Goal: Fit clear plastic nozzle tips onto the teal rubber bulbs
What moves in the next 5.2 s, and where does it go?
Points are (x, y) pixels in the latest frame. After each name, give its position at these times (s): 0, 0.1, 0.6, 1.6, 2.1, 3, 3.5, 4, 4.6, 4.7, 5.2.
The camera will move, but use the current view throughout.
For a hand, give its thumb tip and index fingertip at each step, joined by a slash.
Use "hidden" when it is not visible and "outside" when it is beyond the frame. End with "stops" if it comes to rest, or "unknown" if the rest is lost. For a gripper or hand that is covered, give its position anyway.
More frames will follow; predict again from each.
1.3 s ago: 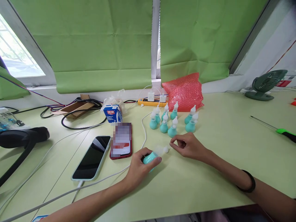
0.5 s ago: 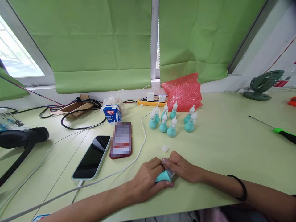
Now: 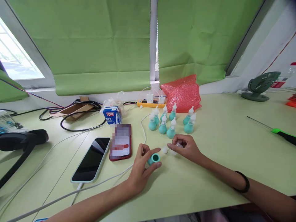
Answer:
teal rubber bulb: (154, 160) (154, 155) (155, 149) stops
teal rubber bulb: (171, 133) (171, 133) (171, 133) (175, 173) (180, 178) (177, 166) (177, 165) (176, 164) (183, 153) (183, 150) (179, 148)
clear plastic nozzle collar: (176, 148) (177, 145) (170, 142) (168, 143) stops
translucent nozzle tip: (173, 122) (173, 122) (173, 122) (158, 172) (158, 163) (156, 146) (155, 139) stops
clear plastic nozzle collar: (173, 127) (173, 127) (173, 127) (166, 173) (169, 178) (163, 158) hidden hidden (174, 140) (175, 135) (170, 142)
left hand: (159, 161)/(161, 150) (157, 158)/(160, 148) (154, 156)/(155, 143) (160, 174)/(158, 171) (157, 146)/(154, 169) (163, 141)/(165, 136) (165, 161)/(164, 162) (162, 160)/(163, 163) (169, 142)/(171, 145) (168, 139)/(168, 141) (162, 137)/(163, 139)
right hand: (168, 145)/(176, 149) (169, 143)/(177, 145) (170, 136)/(174, 144) (174, 177)/(166, 173) (176, 183)/(167, 177) (166, 165)/(169, 170) (167, 163)/(170, 168) (169, 164)/(172, 169) (174, 140)/(174, 145) (175, 137)/(174, 141) (170, 152)/(170, 153)

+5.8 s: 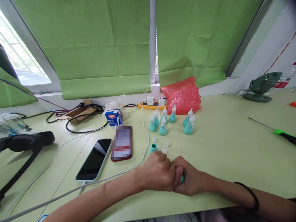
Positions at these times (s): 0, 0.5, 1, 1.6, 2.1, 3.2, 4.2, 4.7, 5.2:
teal rubber bulb: (153, 149) (153, 149) (153, 149) (153, 149) (153, 151) (182, 139) stops
teal rubber bulb: (182, 178) (177, 176) (179, 130) (172, 136) stops
teal rubber bulb: (188, 129) (188, 129) (188, 129) (188, 129) (188, 129) (188, 129) (180, 156) (177, 164) (174, 160)
clear plastic nozzle collar: (166, 149) (162, 155) (153, 145) (148, 139) hidden hidden hidden hidden hidden
translucent nozzle tip: (192, 119) (192, 119) (192, 119) (192, 119) (192, 119) (192, 119) (158, 148) (153, 155) (157, 148)
clear plastic nozzle collar: (191, 124) (191, 124) (191, 124) (191, 124) (191, 124) (191, 124) (166, 151) (163, 160) (160, 155)
left hand: (180, 169)/(168, 174) (164, 138)/(156, 157) (150, 134)/(150, 132) (150, 143)/(152, 134) (144, 145)/(151, 136) (180, 184)/(183, 169) (163, 161)/(160, 164) (155, 144)/(154, 164) (154, 156)/(159, 145)
right hand: (173, 183)/(181, 184) (168, 174)/(172, 178) (177, 130)/(176, 129) (172, 136)/(171, 128) (154, 154)/(152, 145) (192, 123)/(202, 115) (172, 158)/(172, 150) (169, 166)/(167, 161) (167, 162)/(164, 157)

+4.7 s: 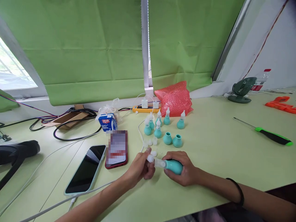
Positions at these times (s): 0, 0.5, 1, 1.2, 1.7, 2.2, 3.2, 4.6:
teal rubber bulb: (174, 166) (171, 162) (170, 163) (169, 163) (168, 166) (168, 168) (172, 160) (175, 156)
translucent nozzle tip: (150, 158) (154, 151) hidden hidden hidden hidden hidden hidden
clear plastic nozzle collar: (160, 163) (157, 158) (158, 160) (158, 160) (158, 160) (159, 158) (161, 154) (161, 149)
left hand: (151, 148)/(151, 168) (150, 159)/(156, 148) (156, 162)/(160, 156) (154, 163)/(158, 160) (153, 162)/(157, 162) (155, 164)/(154, 166) (161, 159)/(159, 159) (151, 149)/(152, 153)
right hand: (167, 169)/(164, 164) (164, 165)/(160, 160) (163, 165)/(161, 164) (163, 165)/(160, 161) (163, 166)/(162, 163) (163, 167)/(161, 163) (166, 159)/(164, 157) (166, 155)/(166, 151)

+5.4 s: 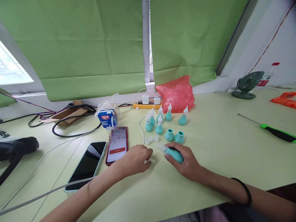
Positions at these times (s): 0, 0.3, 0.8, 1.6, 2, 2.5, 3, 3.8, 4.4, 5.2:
teal rubber bulb: (175, 155) (175, 154) (171, 166) (178, 164) (187, 129) (181, 128) stops
teal rubber bulb: (183, 120) (183, 120) (183, 120) (183, 120) (183, 120) (183, 120) (187, 114) (179, 161) (175, 152) (172, 157)
clear plastic nozzle collar: (161, 147) (163, 147) (160, 151) (156, 157) (152, 147) hidden hidden hidden hidden hidden
translucent nozzle tip: (186, 110) (186, 110) (186, 110) (186, 110) (186, 110) (186, 110) (198, 104) (158, 152) hidden hidden
clear plastic nozzle collar: (185, 114) (185, 114) (185, 114) (185, 114) (185, 114) (185, 114) (193, 109) (170, 155) (164, 147) (164, 152)
left hand: (149, 160)/(148, 160) (153, 153)/(154, 151) (159, 166)/(157, 168) (157, 163)/(154, 157) (152, 154)/(149, 156) (158, 163)/(156, 164) (159, 164)/(157, 163) (159, 144)/(156, 161) (162, 149)/(164, 141) (161, 153)/(161, 157)
right hand: (167, 155)/(165, 149) (167, 155)/(165, 147) (165, 174)/(165, 171) (175, 175)/(170, 172) (186, 128)/(183, 122) (182, 125)/(183, 122) (191, 108)/(190, 109) (171, 159)/(171, 159) (165, 152)/(171, 155) (166, 155)/(168, 158)

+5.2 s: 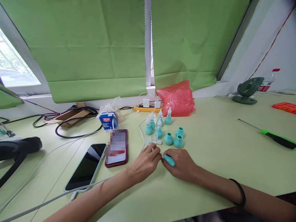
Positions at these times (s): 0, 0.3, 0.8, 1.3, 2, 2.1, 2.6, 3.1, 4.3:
teal rubber bulb: (169, 160) (170, 160) (169, 163) (169, 165) (171, 160) (171, 160) (170, 163) (179, 150) (174, 171)
clear plastic nozzle collar: (162, 155) (162, 154) (163, 157) (163, 157) (163, 156) (163, 156) (163, 156) (171, 143) (156, 154)
left hand: (159, 156)/(160, 160) (161, 156)/(164, 154) (160, 158)/(160, 162) (161, 161)/(158, 164) (160, 156)/(160, 153) (161, 156)/(163, 149) (161, 159)/(161, 164) (158, 151)/(159, 152) (158, 148)/(153, 161)
right hand: (164, 159)/(167, 162) (164, 159)/(167, 160) (164, 160)/(167, 162) (166, 163)/(167, 164) (165, 158)/(167, 163) (165, 158)/(167, 162) (165, 160)/(167, 162) (171, 148)/(171, 147) (164, 175)/(168, 174)

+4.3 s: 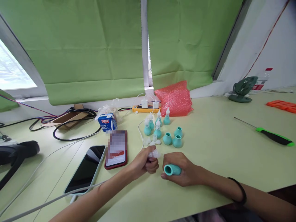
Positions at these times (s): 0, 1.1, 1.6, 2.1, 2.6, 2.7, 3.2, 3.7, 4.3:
teal rubber bulb: (173, 170) (186, 126) (184, 130) stops
teal rubber bulb: (166, 121) (166, 121) (166, 121) (167, 117) (156, 172) (152, 175) (153, 178) (154, 168) (163, 171)
translucent nozzle tip: (168, 112) (168, 112) (168, 112) (169, 106) (152, 152) (152, 153) (165, 162) (158, 156) hidden
clear plastic nozzle collar: (167, 116) (167, 116) (167, 116) (169, 111) (155, 157) (153, 159) (158, 170) (153, 154) (157, 155)
left hand: (157, 148)/(152, 162) (158, 163)/(156, 166) (159, 165)/(157, 166) (160, 166)/(161, 163) (157, 152)/(162, 151) (160, 158)/(161, 160) (162, 172)/(159, 175) (151, 155)/(151, 158) (154, 158)/(157, 163)
right hand: (163, 175)/(167, 174) (184, 122)/(184, 122) (172, 119)/(174, 111) (169, 111)/(171, 113) (159, 161)/(160, 160) (161, 159)/(164, 159) (161, 147)/(169, 161) (159, 152)/(160, 151) (161, 164)/(161, 157)

